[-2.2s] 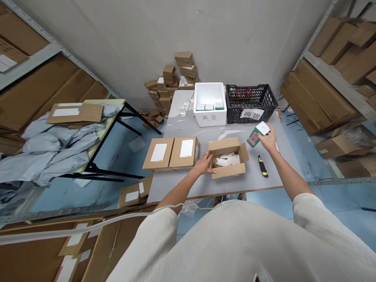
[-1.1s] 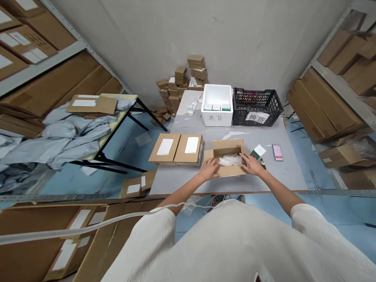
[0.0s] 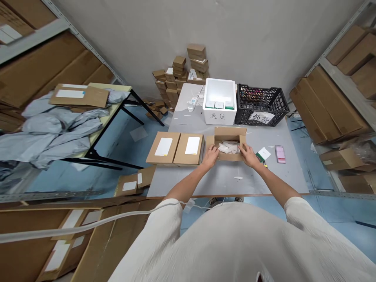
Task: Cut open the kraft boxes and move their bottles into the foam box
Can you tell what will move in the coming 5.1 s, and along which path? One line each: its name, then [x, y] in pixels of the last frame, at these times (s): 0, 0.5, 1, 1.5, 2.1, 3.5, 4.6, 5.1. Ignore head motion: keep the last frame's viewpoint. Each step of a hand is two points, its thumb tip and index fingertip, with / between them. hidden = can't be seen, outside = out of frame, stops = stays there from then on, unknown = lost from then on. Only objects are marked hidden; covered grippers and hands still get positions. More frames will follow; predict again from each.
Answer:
open kraft box with paper padding: [228, 146] [225, 133] stops
small green and white product carton: [263, 155] [263, 155] [260, 156] [244, 164] [238, 168] [238, 171] stops
left hand: [217, 158]/[220, 154] [215, 147]/[218, 139] [234, 158]/[238, 151] [244, 172]/[244, 157] [237, 175]/[237, 161] [237, 177]/[239, 165] [236, 177]/[234, 172] [237, 178]/[236, 170]
right hand: [244, 157]/[238, 147] [240, 150]/[237, 141] [259, 156]/[265, 147] [246, 171]/[245, 159] [241, 174]/[238, 162] [244, 177]/[237, 169] [239, 170]/[240, 167] [238, 171]/[238, 164]

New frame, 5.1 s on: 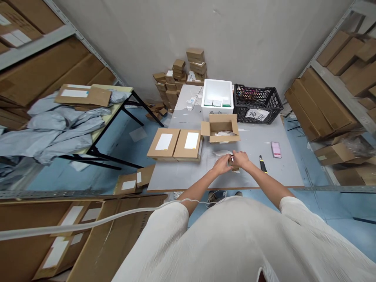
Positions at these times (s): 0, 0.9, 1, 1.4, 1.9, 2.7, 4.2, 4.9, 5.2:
pink bottle with silver cap: [231, 160] [239, 143] [240, 140] [239, 140] [240, 139] [238, 137] [235, 140] stops
left hand: [233, 168]/[232, 161] [231, 164]/[227, 147] [231, 166]/[228, 148] [238, 152]/[236, 138] [240, 150]/[234, 141] [239, 148]/[235, 138] [234, 137]/[235, 139] unknown
right hand: [234, 161]/[234, 156] [245, 141]/[247, 135] [247, 139]/[250, 131] [245, 135]/[250, 128] [239, 141]/[241, 136] [238, 142]/[240, 139] [238, 140]/[241, 139] [237, 142]/[238, 135] [230, 146]/[233, 133]

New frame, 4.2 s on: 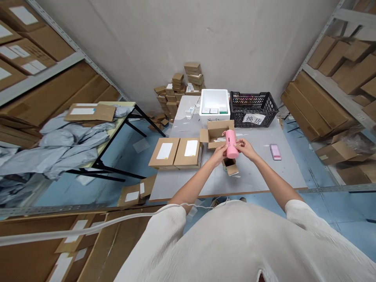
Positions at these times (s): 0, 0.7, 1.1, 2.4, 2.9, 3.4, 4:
pink bottle with silver cap: [231, 144] [228, 143] [228, 146] [230, 157] [229, 160] stops
right hand: [233, 145]/[236, 143] [233, 146]/[233, 140] [225, 151]/[228, 138] [232, 160]/[230, 151] [228, 162]/[229, 157] [228, 163]/[229, 159] [238, 161]/[235, 159]

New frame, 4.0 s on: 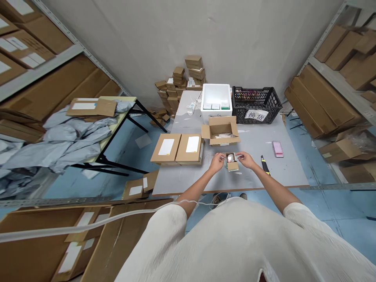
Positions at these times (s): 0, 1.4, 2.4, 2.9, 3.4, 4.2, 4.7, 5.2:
small green and white product carton: [231, 162] [231, 160] [235, 160] [238, 139] [216, 108] [203, 93] [205, 101] [207, 101]
left hand: [223, 160]/[225, 158] [227, 159]/[230, 154] [230, 161]/[230, 154] [218, 144]/[220, 141] [207, 138]/[211, 136] [203, 135]/[208, 133] [204, 134]/[209, 133] [203, 136]/[202, 128]
right hand: [239, 158]/[236, 156] [236, 158]/[233, 153] [239, 165]/[236, 159] [241, 141]/[243, 132] [217, 113]/[220, 104] [198, 93]/[203, 88] [201, 102]/[204, 99] [215, 108]/[216, 105]

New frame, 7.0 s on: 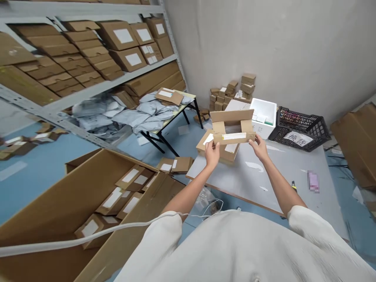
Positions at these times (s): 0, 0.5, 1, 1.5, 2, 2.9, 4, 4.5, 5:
open kraft box with paper padding: [233, 129] [181, 129] [192, 139] [192, 139] [192, 139] hidden hidden hidden hidden
sealed kraft box with white label: [229, 150] [229, 150] [229, 150] [228, 149] [234, 150] [267, 163] [263, 167] [267, 171] [267, 172]
left hand: [218, 143]/[217, 140] [168, 145]/[167, 142] unknown
right hand: [250, 140]/[252, 132] [195, 135]/[199, 126] [209, 143]/[210, 138] [227, 156]/[226, 152] [234, 160]/[234, 155] [277, 176]/[275, 171] [275, 165]/[281, 163] [279, 175]/[288, 170] unknown

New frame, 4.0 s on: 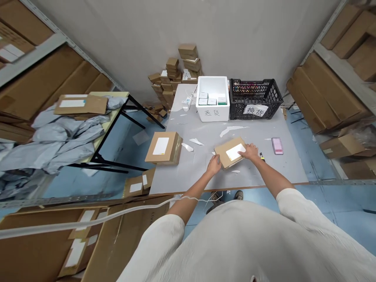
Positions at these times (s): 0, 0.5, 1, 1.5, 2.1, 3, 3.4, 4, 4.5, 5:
left hand: [221, 163]/[221, 155] [223, 162]/[222, 149] [224, 156]/[219, 146] [220, 151]/[214, 145] [220, 159]/[214, 152] [221, 162]/[216, 150] [217, 162]/[214, 157] [219, 158]/[213, 148] [217, 151]/[210, 143] [217, 159]/[213, 152]
right hand: [237, 151]/[243, 145] [242, 159]/[250, 150] unknown

